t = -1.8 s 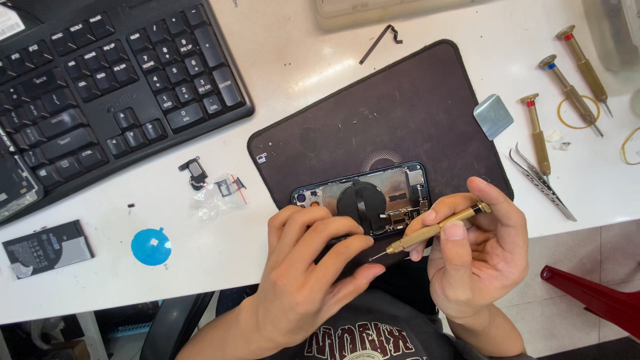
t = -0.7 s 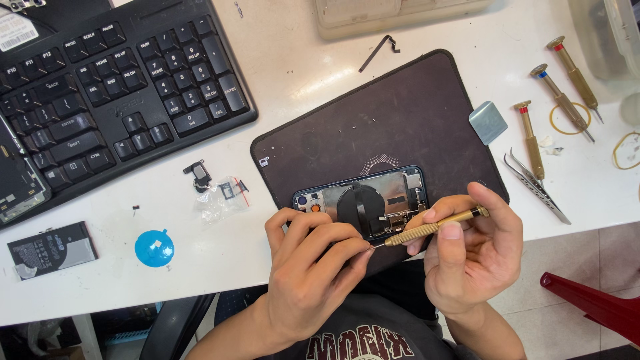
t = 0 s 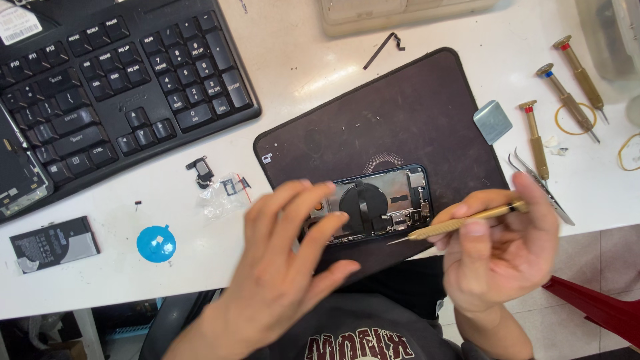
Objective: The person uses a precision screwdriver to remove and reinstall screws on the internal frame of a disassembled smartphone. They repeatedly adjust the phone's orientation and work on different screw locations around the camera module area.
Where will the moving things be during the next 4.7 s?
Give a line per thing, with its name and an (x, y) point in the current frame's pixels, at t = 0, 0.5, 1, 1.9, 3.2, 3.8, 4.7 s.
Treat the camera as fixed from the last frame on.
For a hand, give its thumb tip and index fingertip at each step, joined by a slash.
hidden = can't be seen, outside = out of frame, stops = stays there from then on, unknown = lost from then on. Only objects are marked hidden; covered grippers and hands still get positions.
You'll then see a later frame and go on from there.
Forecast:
opened smartphone frame: (364, 206) (362, 211) (348, 237) (347, 243) stops
brass precision screwdriver with black band: (460, 222) (470, 197) (462, 176) (464, 184) (457, 130) (407, 203) (404, 206)
left hand: (351, 271)/(338, 217) (339, 261)/(339, 193) (291, 232)/(359, 192) (303, 254)/(303, 225) (326, 228)/(318, 210) (349, 232)/(339, 222) (348, 235)/(340, 228)
right hand: (475, 217)/(518, 175) (480, 184)/(503, 135) (457, 175)/(468, 158) (489, 206)/(424, 164) (442, 126)/(461, 72) (395, 211)/(431, 148) (393, 213)/(426, 154)

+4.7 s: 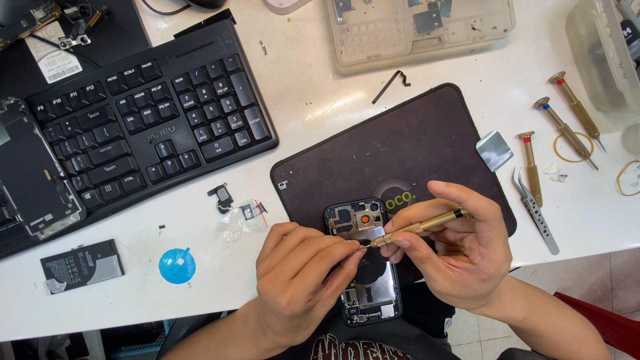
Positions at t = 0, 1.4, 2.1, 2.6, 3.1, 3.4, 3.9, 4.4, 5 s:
opened smartphone frame: (364, 262) (370, 254) (371, 249) (371, 248) (372, 248) (372, 248) (373, 247) stops
brass precision screwdriver with black band: (415, 228) (397, 211) (391, 213) (391, 215) stops
left hand: (362, 254)/(354, 249) (334, 259)/(334, 237) (331, 255)/(336, 234) (331, 253)/(336, 232) (330, 254)/(335, 231) (331, 253)/(336, 230) (330, 252)/(337, 228) stops
right hand: (405, 234)/(435, 180) (388, 224)/(389, 203) (386, 229)/(378, 208) (383, 235)/(377, 213) (385, 239)/(382, 217) (389, 238)/(382, 211) (384, 238)/(382, 213) (387, 234)/(389, 211) (388, 235)/(385, 217)

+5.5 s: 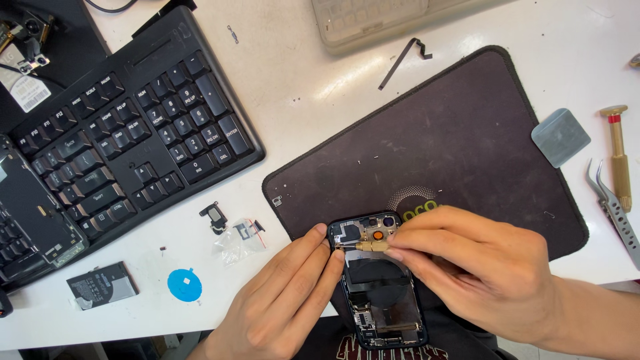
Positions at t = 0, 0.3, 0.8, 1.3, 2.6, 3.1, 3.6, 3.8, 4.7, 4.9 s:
right hand: (396, 257)/(393, 237) (395, 263)/(384, 226) (390, 256)/(385, 225) (387, 257)/(376, 225) (378, 255)/(376, 231) (380, 259)/(379, 238) (374, 257)/(380, 238) stops

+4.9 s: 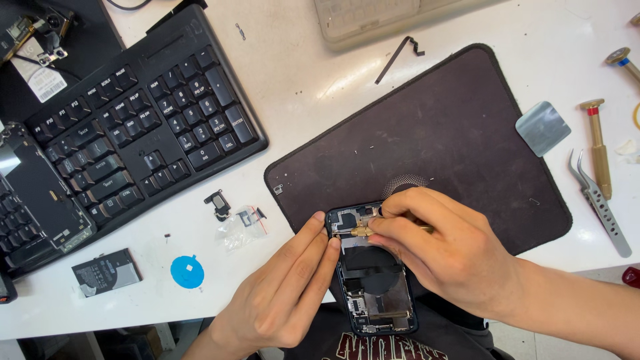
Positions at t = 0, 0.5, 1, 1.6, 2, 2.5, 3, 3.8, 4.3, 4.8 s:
opened smartphone frame: (372, 269) (370, 271) (367, 274) (366, 271) (366, 273) (367, 271) (369, 271) (379, 279) (387, 292) (370, 275)
brass precision screwdriver with black band: (396, 230) (395, 231) (394, 235) (393, 233) (393, 233) (395, 233) (397, 233) (509, 210) (567, 145) (482, 175)
left hand: (319, 261)/(330, 239) (325, 265)/(328, 244) (318, 269)/(329, 241) (321, 263)/(331, 239) (322, 265)/(331, 243) (323, 264)/(332, 242) (328, 265)/(333, 242) (323, 263)/(317, 248) (456, 350)/(343, 266) (389, 305)/(356, 244)
right hand: (371, 246)/(377, 225) (374, 248)/(374, 224) (368, 248)/(376, 229) (362, 246)/(375, 227) (370, 247)/(378, 229) (365, 249)/(375, 223) (374, 244)/(380, 225) (501, 214)/(521, 198) (568, 143)/outside (485, 166)/(525, 114)

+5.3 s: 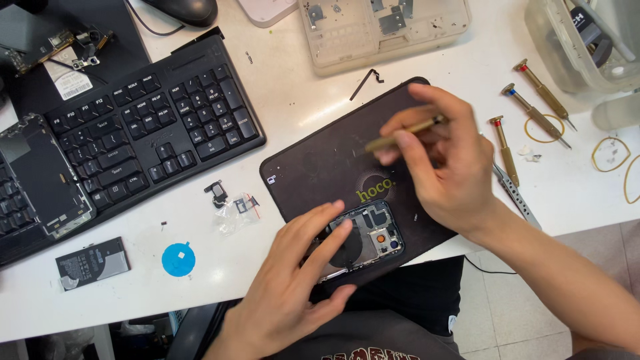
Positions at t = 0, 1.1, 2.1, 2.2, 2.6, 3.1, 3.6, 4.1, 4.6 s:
opened smartphone frame: (343, 243) (345, 238) (344, 240) (345, 240) (349, 241) (355, 238) stops
brass precision screwdriver with black band: (402, 136) (393, 207) (425, 210) (439, 218) (407, 261) (394, 256) stops
left hand: (344, 291)/(343, 226) (348, 239)/(340, 231) (351, 293)/(337, 258) (357, 302)/(343, 254) (361, 272)/(345, 215) stops
right hand: (400, 133)/(412, 87) (398, 202)/(408, 162) (429, 207)/(456, 166) (434, 218)/(475, 189) (400, 268)/(431, 272) (387, 259)/(399, 265) (384, 260)/(391, 260) (388, 266)/(388, 255) (387, 266)/(387, 257)

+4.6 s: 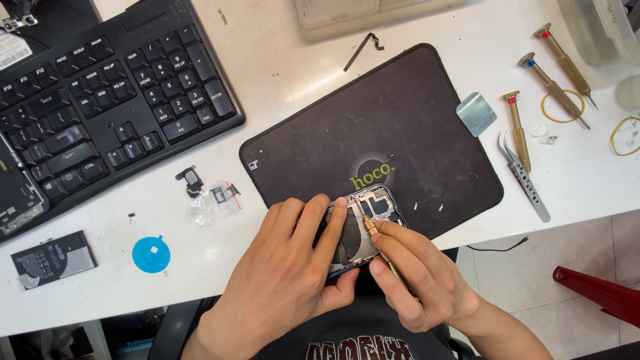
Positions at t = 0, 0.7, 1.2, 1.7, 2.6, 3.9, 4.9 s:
brass precision screwdriver with black band: (385, 254) (382, 253) (379, 253) (386, 254) (415, 249) (405, 228) (405, 255)
left hand: (352, 277)/(336, 208) (351, 278)/(335, 209) (350, 279)/(334, 211) (351, 279)/(336, 211) (349, 282)/(333, 211) (347, 248)/(340, 205) (357, 274)/(336, 205)
right hand: (381, 268)/(381, 260) (371, 263)/(372, 252) (370, 258)/(373, 247) (391, 264)/(388, 259) (420, 252)/(430, 226) (418, 219)/(424, 186) (403, 267)/(423, 266)

